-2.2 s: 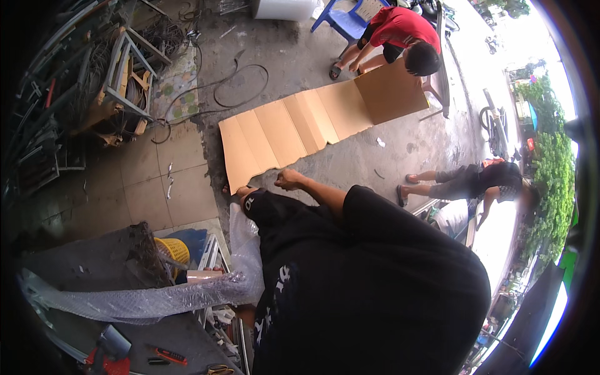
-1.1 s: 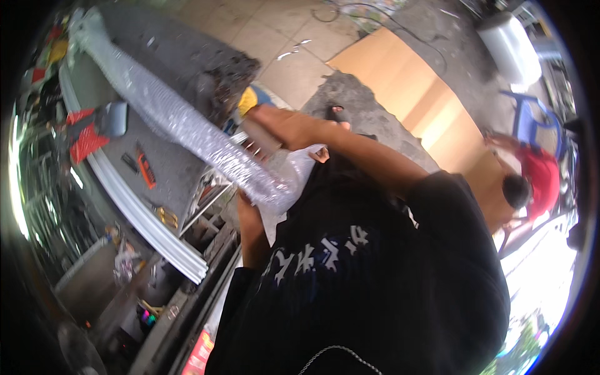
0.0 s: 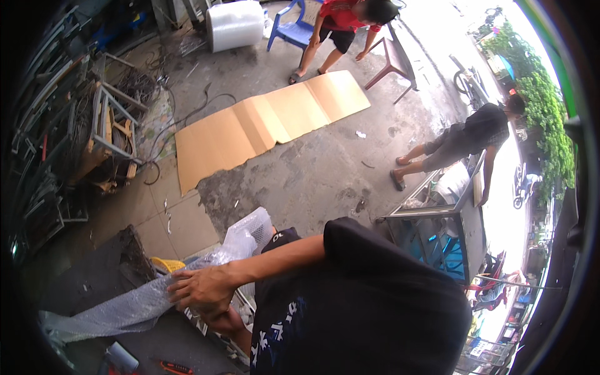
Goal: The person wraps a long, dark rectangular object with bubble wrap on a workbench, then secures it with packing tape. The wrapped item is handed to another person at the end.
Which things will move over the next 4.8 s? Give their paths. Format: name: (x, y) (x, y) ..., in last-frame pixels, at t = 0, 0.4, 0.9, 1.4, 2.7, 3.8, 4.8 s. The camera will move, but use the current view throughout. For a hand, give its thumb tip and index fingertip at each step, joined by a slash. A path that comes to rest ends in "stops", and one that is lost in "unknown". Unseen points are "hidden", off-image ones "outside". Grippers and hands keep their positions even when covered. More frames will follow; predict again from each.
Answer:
long bubble-wrapped bundle of dark bars: (150, 300) (144, 303) (142, 307) stops
roll of clear stretch film: hidden hidden hidden hidden (190, 294) (230, 298) hidden
left hand: (202, 312)/(193, 296) (184, 295)/(182, 275) (195, 283)/(198, 269) (201, 291)/(204, 278) (211, 284)/(166, 305) (245, 285)/(210, 303) (224, 278)/(201, 282)
right hand: (214, 316)/(180, 309) (195, 303)/(168, 269) (175, 261)/(177, 248) (197, 267)/(183, 256) (226, 167)/(230, 173) (239, 178)/(245, 179) (260, 268)/(242, 259)

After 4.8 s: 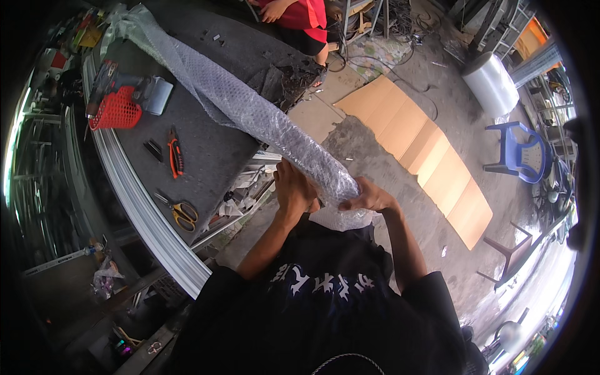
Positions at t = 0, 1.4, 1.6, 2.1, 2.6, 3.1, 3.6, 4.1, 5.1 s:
long bubble-wrapped bundle of dark bars: (234, 101) (234, 101) (236, 105) (242, 107) (249, 115) (249, 115) (249, 115) (235, 108) (225, 106)
roll of clear stretch film: hidden hidden hidden hidden hidden hidden (336, 133) (293, 188) (271, 235)
left hand: (309, 176)/(295, 155) (321, 167)/(301, 151) (325, 167)/(308, 153) (324, 167)/(293, 152) (330, 166)/(305, 146) (331, 162)/(324, 150) (344, 168)/(304, 128) (305, 200)/(267, 165) (267, 230)/(274, 225)
right hand: (340, 209)/(335, 188) (339, 207)/(336, 183) (343, 206)/(344, 184) (347, 205)/(345, 182) (372, 184)/(364, 173) (320, 150)/(313, 146) (329, 122)/(328, 125) (304, 148)/(306, 146) (295, 174)/(294, 173)

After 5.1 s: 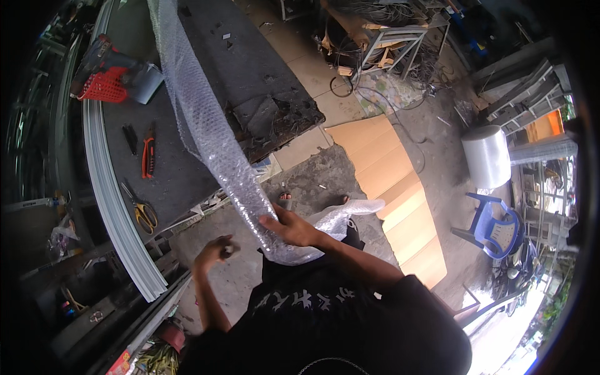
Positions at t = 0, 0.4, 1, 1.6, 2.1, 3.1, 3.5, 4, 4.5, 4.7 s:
long bubble-wrapped bundle of dark bars: (208, 127) (173, 133) (173, 133) (173, 133) (173, 133) outside outside outside stops
roll of clear stretch film: (225, 249) (316, 237) (342, 58) (192, 4) (186, 6) stops
left hand: (222, 245)/(230, 240) (328, 222)/(302, 195) (277, 97)/(257, 88) outside outside outside outside outside outside outside
right hand: (259, 217)/(260, 208) (363, 190)/(330, 177) (340, 49)/(323, 56) (199, 12)/(185, 2) outside outside outside outside outside outside

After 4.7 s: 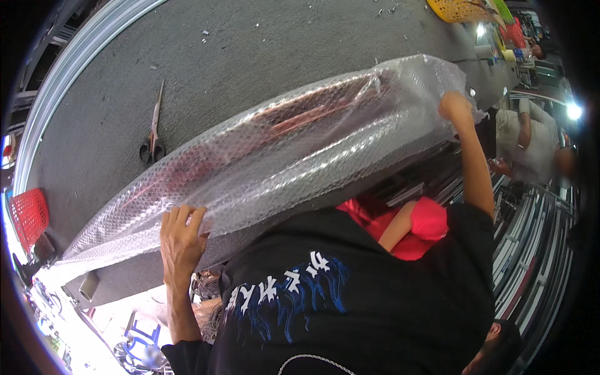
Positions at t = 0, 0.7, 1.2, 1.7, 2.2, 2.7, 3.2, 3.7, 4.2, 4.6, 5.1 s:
long bubble-wrapped bundle of dark bars: (244, 159) (248, 163) (239, 157) (163, 176) (256, 141) (272, 144) (274, 135) (301, 129) (322, 93) (323, 91) (317, 105)
left hand: (205, 232)/(205, 208) (270, 205)/(272, 186) (259, 204)/(253, 178) (163, 173)/(161, 164) (159, 208)/(166, 177) (259, 210)/(268, 194) (246, 189)/(260, 164) (228, 163)/(230, 142) (347, 125)/(349, 104) (361, 130)/(367, 83) (368, 123)/(373, 79)
right hand: (431, 99)/(442, 101) (368, 170)/(354, 140) (408, 132)/(392, 124) (414, 87)/(406, 70) (408, 117)/(395, 94) (401, 132)/(399, 129) (413, 120)/(405, 113) (406, 107)/(396, 103) (408, 90)/(388, 91) (400, 47)/(389, 41) (394, 117)/(380, 77)

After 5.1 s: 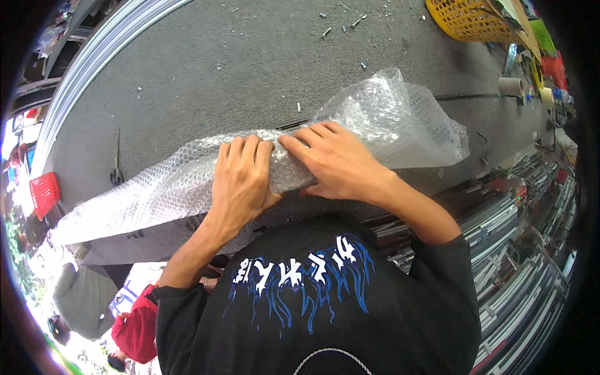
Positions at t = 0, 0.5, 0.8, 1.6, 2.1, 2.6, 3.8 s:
long bubble-wrapped bundle of dark bars: (202, 176) (145, 230) (130, 231) (144, 179) (132, 176) (158, 206) (243, 245)
roll of clear stretch film: (82, 250) (82, 250) (82, 250) (82, 250) (86, 236) (268, 158) (308, 152)
left hand: (272, 187)/(273, 143) (271, 216)/(271, 168) (230, 209)/(222, 174) (285, 144)/(282, 130) (282, 145)/(279, 130) (253, 195)/(246, 168) (307, 180)/(299, 141)
right hand: (307, 184)/(285, 139) (335, 203)/(312, 161) (342, 192)/(325, 149) (99, 255)/(88, 251) (93, 243)/(80, 230) (292, 165)/(259, 123) (311, 184)/(334, 129)

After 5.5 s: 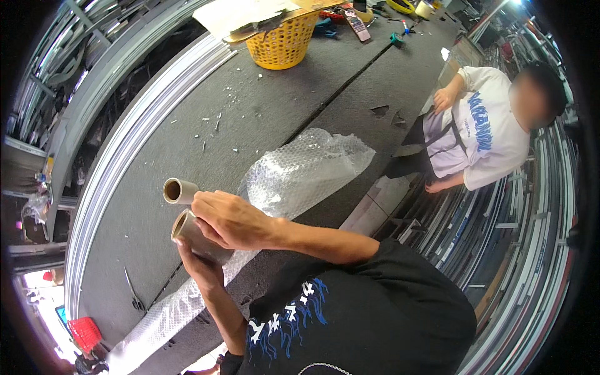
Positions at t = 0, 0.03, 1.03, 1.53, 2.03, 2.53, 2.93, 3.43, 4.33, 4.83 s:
long bubble-wrapped bundle of dark bars: (192, 295) (192, 295) (192, 295) (181, 300) (178, 299) (178, 300) (149, 340) (160, 348) (155, 308) (165, 334)
roll of clear stretch film: (201, 238) (202, 239) (258, 244) (214, 251) (217, 242) (217, 238) (223, 244) (226, 258) (287, 325) (180, 233)
left hand: (171, 236)/(186, 217) (170, 239)/(186, 219) (239, 259)/(234, 243) (237, 275)/(212, 259) (238, 275)/(229, 253) (232, 285)/(228, 257) (236, 298)/(230, 279) (241, 315)/(234, 296) (210, 294)/(198, 263) (231, 316)/(221, 298)
right hand: (196, 221)/(203, 215) (197, 218)/(205, 213) (268, 250)/(240, 216) (228, 246)/(199, 248) (230, 236)/(201, 238) (298, 266)/(287, 264) (228, 236)/(199, 235) (244, 246)/(202, 276) (266, 316)/(255, 293) (175, 235)/(171, 232)

